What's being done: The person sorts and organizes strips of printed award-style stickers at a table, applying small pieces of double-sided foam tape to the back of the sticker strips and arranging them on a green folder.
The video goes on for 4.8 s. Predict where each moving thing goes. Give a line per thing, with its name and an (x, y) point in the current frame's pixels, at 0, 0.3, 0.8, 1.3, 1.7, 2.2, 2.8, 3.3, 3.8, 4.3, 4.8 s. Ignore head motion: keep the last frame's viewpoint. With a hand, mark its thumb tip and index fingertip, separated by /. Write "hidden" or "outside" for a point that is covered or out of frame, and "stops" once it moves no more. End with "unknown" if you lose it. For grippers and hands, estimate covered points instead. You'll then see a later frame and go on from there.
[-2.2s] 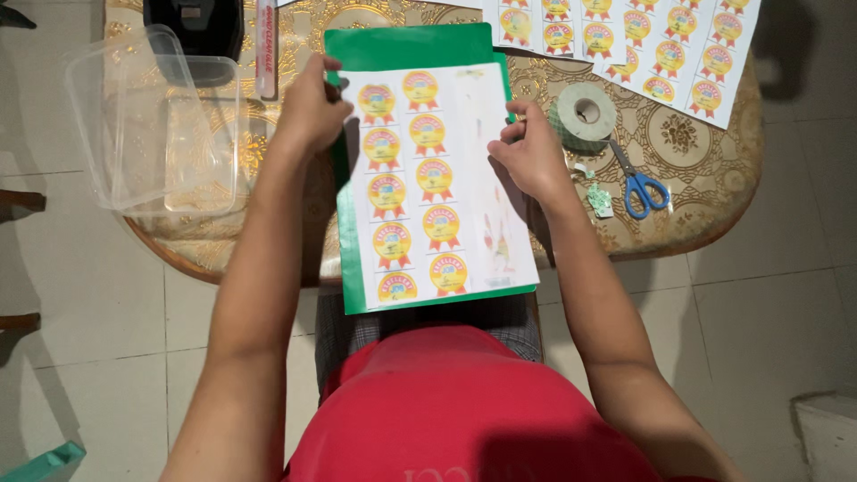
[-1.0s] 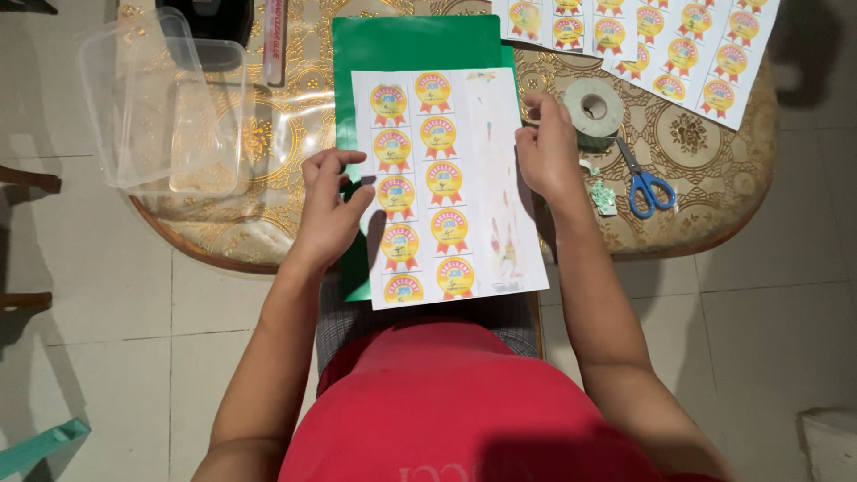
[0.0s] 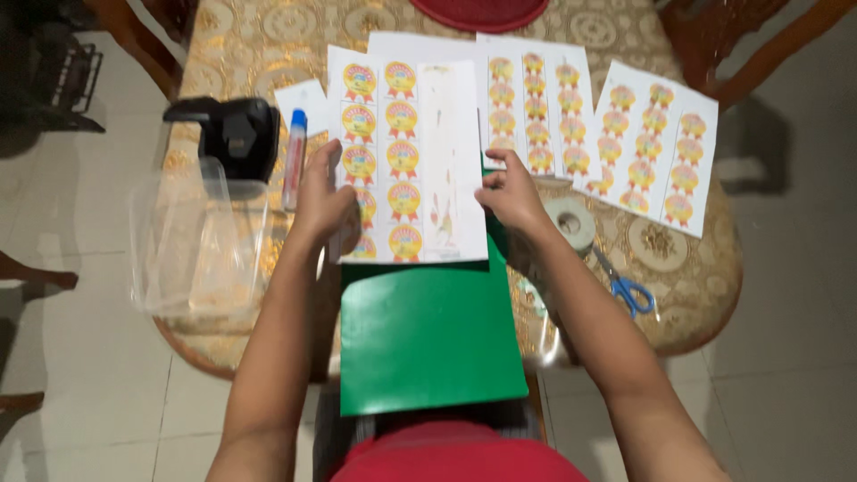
white sheet with two columns of award stickers: (406, 158) (413, 97) (369, 198) stops
white backing sheet with sticker strips: (538, 107) (538, 107) (538, 107) (542, 118) (539, 115) (433, 263) (408, 310) (404, 314) (409, 301) stops
strip of four award stickers: (502, 107) (502, 107) (502, 107) (502, 107) (502, 107) (502, 107) (382, 307) (417, 295) (436, 269) (372, 316) (352, 336)
left hand: (345, 187)/(334, 138) (357, 128)/(355, 106) (455, 111)/(453, 83) (494, 126)/(482, 110) (490, 139)/(491, 106) (361, 341)/(367, 275) (376, 392)/(351, 336) (377, 397)/(348, 346) (404, 312)/(419, 306) (363, 283)/(355, 234) (367, 303)/(358, 258)
right hand: (479, 197)/(488, 154) (468, 126)/(473, 110) (497, 113)/(501, 107) (586, 164)/(601, 150) (589, 159)/(602, 143) (505, 323)/(509, 298) (398, 394)/(399, 371) (471, 332)/(478, 309) (497, 312)/(505, 286) (422, 401)/(422, 376) (428, 390)/(435, 365)

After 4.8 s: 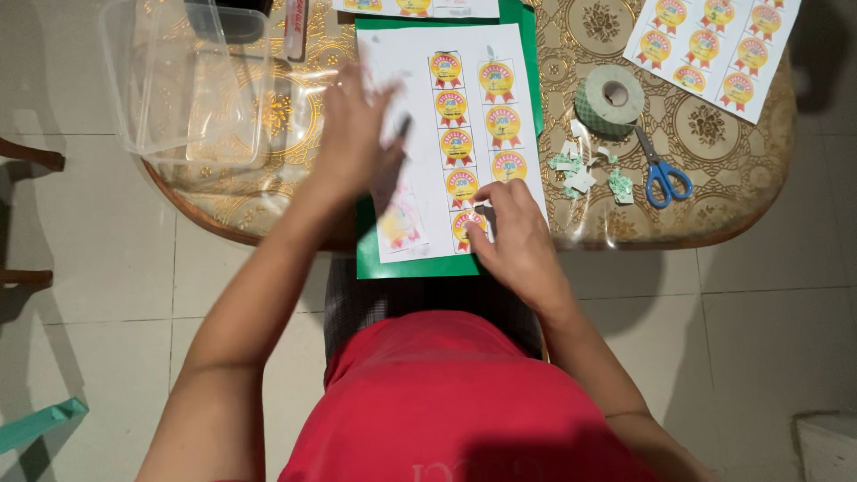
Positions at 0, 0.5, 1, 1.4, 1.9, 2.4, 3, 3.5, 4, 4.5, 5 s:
strip of four award stickers: (386, 174) (376, 140) stops
strip of five award stickers: (457, 150) (461, 152) (459, 138) (459, 118) (457, 140) (459, 148) stops
strip of four award stickers: (505, 142) (505, 142) (505, 142) (505, 142) (505, 142) (505, 142) (505, 142) (516, 143) (523, 141) (553, 149) (646, 125)
left hand: (403, 140)/(399, 83) (442, 222)/(450, 171) (448, 209)/(456, 171) (457, 167)/(451, 161) (445, 187)/(449, 184) (457, 154)/(462, 128) (481, 197)/(485, 123) (475, 188)/(490, 103) (476, 187)/(482, 94) (474, 192)/(477, 124) (473, 187)/(477, 118)
right hand: (468, 225)/(478, 200) (476, 213)/(490, 181) (503, 202)/(489, 173) (481, 202)/(501, 140) (491, 197)/(499, 140) (489, 195)/(478, 182) (529, 152)/(535, 120) (521, 136)/(534, 107) (525, 133)/(541, 102) (563, 116)/(564, 97) (656, 96)/(666, 75)

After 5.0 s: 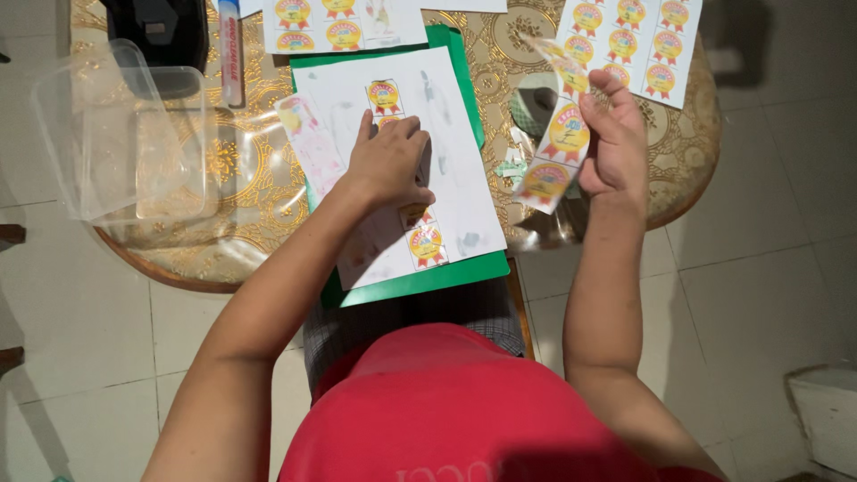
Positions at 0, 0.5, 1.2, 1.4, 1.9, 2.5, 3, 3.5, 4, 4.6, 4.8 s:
white backing sheet with sticker strips: (399, 166) (399, 166) (399, 166) (399, 166) (399, 166) (399, 166) (388, 165) (394, 167) (448, 55) outside outside
strip of four award stickers: (568, 130) (437, 200) (446, 132) (440, 133) stops
left hand: (430, 205)/(423, 138) (431, 138)/(437, 134) (397, 68)/(401, 54) (358, 68)/(346, 48) (282, 158)/(272, 126) (286, 141)/(271, 117) (304, 136)/(281, 106) (313, 149)/(296, 113) (367, 26)/outside outside outside
right hand: (582, 98)/(589, 77) (456, 168)/(465, 117) (468, 175)/(480, 142) (462, 166)/(476, 133) (477, 133)/(482, 106) (483, 117)/(485, 94) (455, 97)/(468, 75) (446, 130)/(452, 96) (513, 34)/(525, 9) outside outside

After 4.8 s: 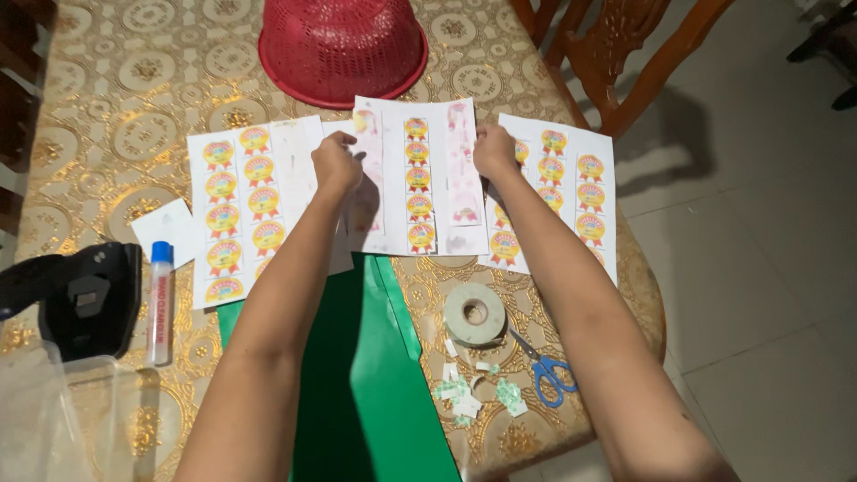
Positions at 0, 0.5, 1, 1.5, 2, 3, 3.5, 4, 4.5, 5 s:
white backing sheet with sticker strips: (556, 194) (556, 194) (556, 194) (556, 194) (556, 194) (556, 194) (556, 194) (556, 194) (528, 202) (553, 186)
strip of four award stickers: (367, 171) (367, 171) (367, 171) (367, 171) (369, 153) (379, 175) (406, 192) (332, 341) stops
strip of four award stickers: (462, 163) (462, 163) (446, 156) (412, 155) (425, 156) stops
left hand: (346, 154)/(354, 143) (439, 180)/(431, 161) (450, 173)/(441, 159) (408, 181)/(401, 152) (379, 168)/(370, 148) (388, 175)/(350, 143) (411, 199)/(395, 165) (495, 214)/(490, 189) (488, 198)/(468, 177) (516, 202)/(496, 175)
right hand: (477, 133)/(473, 130) (474, 188)/(473, 176) (465, 215)/(462, 177) (452, 220)/(459, 187) (452, 223)/(458, 197) (432, 222)/(437, 199) (444, 231)/(442, 210) (514, 219)/(518, 218) (573, 218)/(596, 209) (593, 211)/(597, 197)

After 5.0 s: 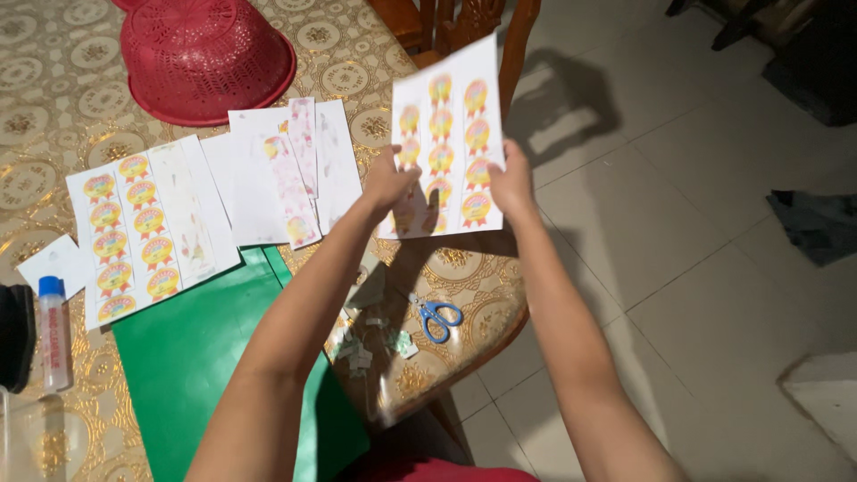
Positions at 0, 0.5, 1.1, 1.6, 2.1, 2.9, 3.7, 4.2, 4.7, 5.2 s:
white backing sheet with sticker strips: (443, 147) (320, 229) (228, 477) outside (218, 481) (234, 466) (267, 439) (269, 429) (265, 432) (248, 420)
strip of four award stickers: (408, 163) (408, 163) (408, 163) (408, 163) (408, 163) (281, 441) (265, 459) (255, 457) (254, 447) (236, 453)
left hand: (418, 169)/(397, 145) (260, 289)/(259, 248) outside/(197, 474) outside outside/(188, 478) (150, 478)/(172, 454) (142, 402)/(165, 397) (136, 399)/(156, 397) (185, 473)/(190, 439) (175, 470)/(140, 428)
right hand: (490, 166)/(493, 151) (413, 248)/(414, 217) (288, 453)/(287, 409) outside/(219, 449) outside/(211, 449) outside/(186, 464) outside/(193, 481) outside/(196, 455) outside/(205, 444) outside/(198, 465)

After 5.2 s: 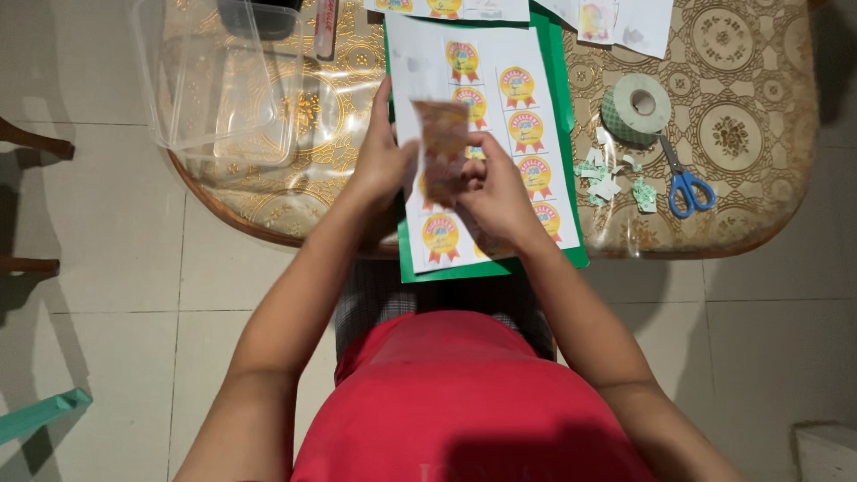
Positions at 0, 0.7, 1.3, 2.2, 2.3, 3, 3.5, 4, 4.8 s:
white backing sheet with sticker strips: (475, 145) (463, 131) stops
strip of four award stickers: (442, 167) (552, 147) (500, 206) (402, 183) (395, 170) stops
strip of five award stickers: (473, 127) (473, 127) (473, 127) (473, 127) (473, 127) (473, 127) (473, 127) (477, 141) (498, 129)
left hand: (414, 142)/(398, 85) (419, 202)/(415, 141) (439, 161)/(448, 155) (401, 149)/(387, 100) (435, 182)/(436, 130) (447, 199)/(442, 145) (449, 201)/(443, 145) (451, 202)/(442, 140) (454, 211)/(442, 142)
right hand: (442, 192)/(452, 146) (507, 186)/(517, 160) (502, 149)/(450, 152) (510, 151)/(507, 129) (504, 150)/(505, 125) (491, 152)/(492, 125) (489, 153)/(495, 125) (489, 157)/(503, 128) (505, 135)/(510, 110)

